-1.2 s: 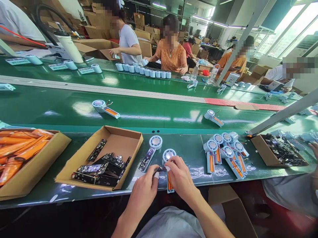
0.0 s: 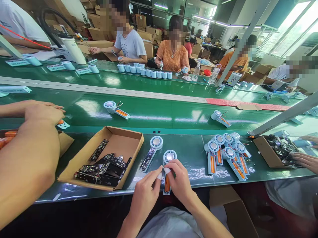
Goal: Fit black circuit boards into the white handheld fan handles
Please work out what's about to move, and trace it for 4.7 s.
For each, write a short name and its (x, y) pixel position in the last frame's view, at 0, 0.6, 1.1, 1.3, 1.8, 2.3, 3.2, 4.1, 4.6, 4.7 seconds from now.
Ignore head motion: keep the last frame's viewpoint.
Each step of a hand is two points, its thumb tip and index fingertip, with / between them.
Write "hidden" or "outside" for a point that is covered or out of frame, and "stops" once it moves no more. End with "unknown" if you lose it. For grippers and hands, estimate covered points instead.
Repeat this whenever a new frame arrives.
pale blue-white handheld fan body: (169, 165) (170, 166) (168, 167) (168, 171) (163, 167) (167, 170) (168, 163) (177, 153) (169, 141) (169, 136)
pale blue-white fan with fitted board: (152, 151) (152, 151) (152, 151) (152, 151) (152, 151) (152, 151) (152, 151) (154, 151) (160, 145) (160, 141)
black circuit board: (160, 175) (154, 179) (173, 192) (180, 194) (173, 176) (176, 188) (175, 174) (178, 158) (170, 144) (170, 139)
left hand: (158, 176)/(165, 168) (161, 174)/(169, 170) (168, 176)/(169, 170) (173, 172)/(175, 169) (164, 169)/(164, 164) (163, 173)/(166, 163) (165, 168)/(164, 159) (150, 159)/(153, 154) (157, 153)/(162, 151) (155, 154)/(161, 149)
right hand: (168, 168)/(162, 169) (169, 167)/(161, 168) (171, 175)/(169, 176) (175, 177)/(175, 175) (176, 178)/(174, 180) (171, 174)/(177, 193) (175, 176)/(170, 162) (179, 167)/(178, 152) (166, 153)/(170, 142) (167, 149)/(170, 138)

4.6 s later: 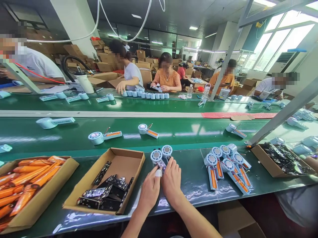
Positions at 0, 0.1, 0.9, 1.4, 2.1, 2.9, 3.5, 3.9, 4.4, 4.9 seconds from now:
pale blue-white handheld fan body: (168, 157) (168, 152) (189, 127) stops
pale blue-white fan with fitted board: (160, 163) (161, 158) (185, 129) stops
pale blue-white fan with orange battery: (148, 131) (148, 131) (142, 127) (111, 131) (179, 166) stops
pale blue-white fan with orange battery: (104, 137) (104, 137) (104, 137) (107, 138) (167, 171) (161, 186) (168, 183) (164, 184) stops
black circuit board: (169, 161) (169, 156) (191, 130) stops
black circuit board: hidden hidden hidden hidden (116, 184) (151, 190) (157, 194) (149, 192) (148, 188) (135, 186)
left hand: (158, 171)/(163, 169) (156, 172)/(162, 167) (165, 178)/(166, 167) (161, 177)/(165, 168) (112, 183)/(120, 181) (156, 191)/(153, 185) (163, 190)/(164, 190) (160, 183)/(160, 187) (158, 185)/(154, 199) (143, 187)/(133, 174)
right hand: (167, 170)/(170, 158) (168, 166)/(170, 154) (147, 131)/(148, 128) (134, 131)/(137, 129) (176, 182)/(176, 174) (163, 181)/(161, 179) (175, 180)/(172, 178) (165, 193)/(157, 189) (162, 191)/(155, 188) (166, 189)/(159, 190)

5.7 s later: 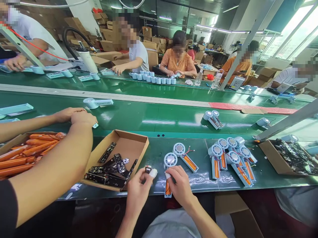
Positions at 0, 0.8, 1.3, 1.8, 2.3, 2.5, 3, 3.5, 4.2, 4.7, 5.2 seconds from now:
black circuit board: (147, 171) (156, 178) (157, 178) (154, 175) (156, 178) (158, 173) (155, 178) (159, 176) (152, 179) (152, 176) (157, 175)
left hand: (154, 171)/(152, 173) (159, 177)/(161, 182) (158, 177)/(160, 183) (152, 178)/(158, 170) (154, 180)/(162, 174) (155, 179)/(162, 178) (162, 175)/(162, 177) (160, 175)/(159, 169) (157, 176)/(161, 172) (155, 176)/(159, 170) (151, 179)/(162, 170)
right hand: (170, 173)/(163, 174) (167, 172)/(162, 173) (167, 172)/(161, 172) (178, 176)/(171, 173) (171, 171)/(166, 172) (166, 172)/(162, 171) (166, 175)/(161, 177) (169, 171)/(164, 172) (168, 170)/(162, 169) (169, 172)/(161, 169) (168, 175)/(163, 177)

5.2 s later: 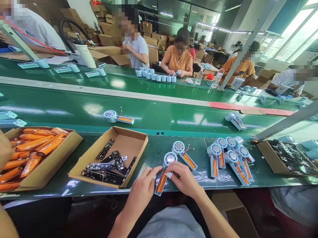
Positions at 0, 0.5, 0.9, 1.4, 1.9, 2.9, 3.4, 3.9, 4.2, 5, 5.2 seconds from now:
black circuit board: (156, 173) (158, 174) (156, 177) (155, 181) (156, 181) (155, 179) (151, 182) (170, 192) (172, 196) (178, 190) (178, 190)
left hand: (151, 177)/(162, 168) (151, 179)/(163, 166) (154, 179)/(161, 172) (158, 179)/(164, 175) (158, 178)/(164, 173) (156, 179)/(164, 173) (156, 177)/(164, 174) (161, 172)/(165, 177) (168, 169)/(173, 180) (163, 169)/(169, 167) (167, 172)/(167, 167)
right hand: (168, 173)/(163, 175) (168, 172)/(164, 175) (167, 173)/(160, 173) (168, 174)/(160, 173) (166, 172)/(161, 170) (165, 172)/(158, 166) (165, 172)/(159, 174) (168, 169)/(164, 178) (170, 175)/(165, 182) (173, 173)/(169, 171) (171, 177)/(169, 170)

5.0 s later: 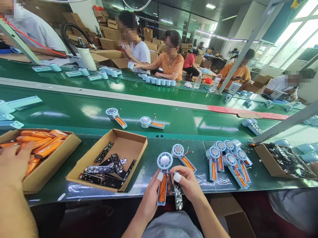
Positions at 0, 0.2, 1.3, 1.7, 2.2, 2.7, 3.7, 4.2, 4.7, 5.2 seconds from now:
pale blue-white fan with orange battery: (182, 157) (182, 157) (182, 157) (182, 157) (182, 157) (182, 157) (184, 158) (181, 160) (176, 171) (176, 170)
pale blue-white fan with orange battery: (164, 173) (164, 173) (165, 173) (166, 173) (165, 171) (161, 167) (153, 156) stops
black circuit board: (178, 193) (178, 193) (172, 187) (172, 183) (175, 183) (164, 183) (148, 163) stops
black circuit board: hidden hidden hidden hidden hidden hidden hidden (177, 179) (159, 179) (163, 177)
right hand: (173, 176)/(169, 174) (171, 180)/(168, 173) (165, 191)/(171, 198) (171, 176)/(173, 190) (172, 185)/(170, 173) (167, 190)/(162, 168) (186, 164)/(183, 161) (185, 160)/(182, 160) (180, 173)/(174, 172) (177, 173)/(171, 170)

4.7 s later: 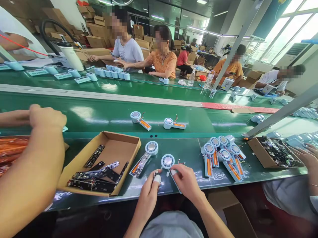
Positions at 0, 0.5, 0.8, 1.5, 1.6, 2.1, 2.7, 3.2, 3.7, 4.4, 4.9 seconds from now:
black circuit board: (154, 179) (157, 177) (159, 174) (157, 173) (157, 174) (155, 173) (158, 174) (159, 175) stops
left hand: (158, 176)/(161, 170) (165, 172)/(168, 171) (170, 171)/(169, 176) (169, 169)/(165, 175) (168, 170)/(165, 177) (158, 172)/(162, 174) (161, 173)/(162, 181) (161, 174)/(163, 182) (158, 177)/(162, 183) (158, 180)/(164, 183) (158, 179)/(165, 182)
right hand: (175, 171)/(169, 171) (172, 172)/(166, 169) (172, 173)/(166, 170) (172, 174)/(167, 173) (172, 174)/(167, 174) (168, 172)/(165, 174) (167, 172)/(164, 174) (168, 173)/(166, 177) (167, 174)/(166, 179) (167, 173)/(165, 178) (168, 172)/(162, 172)

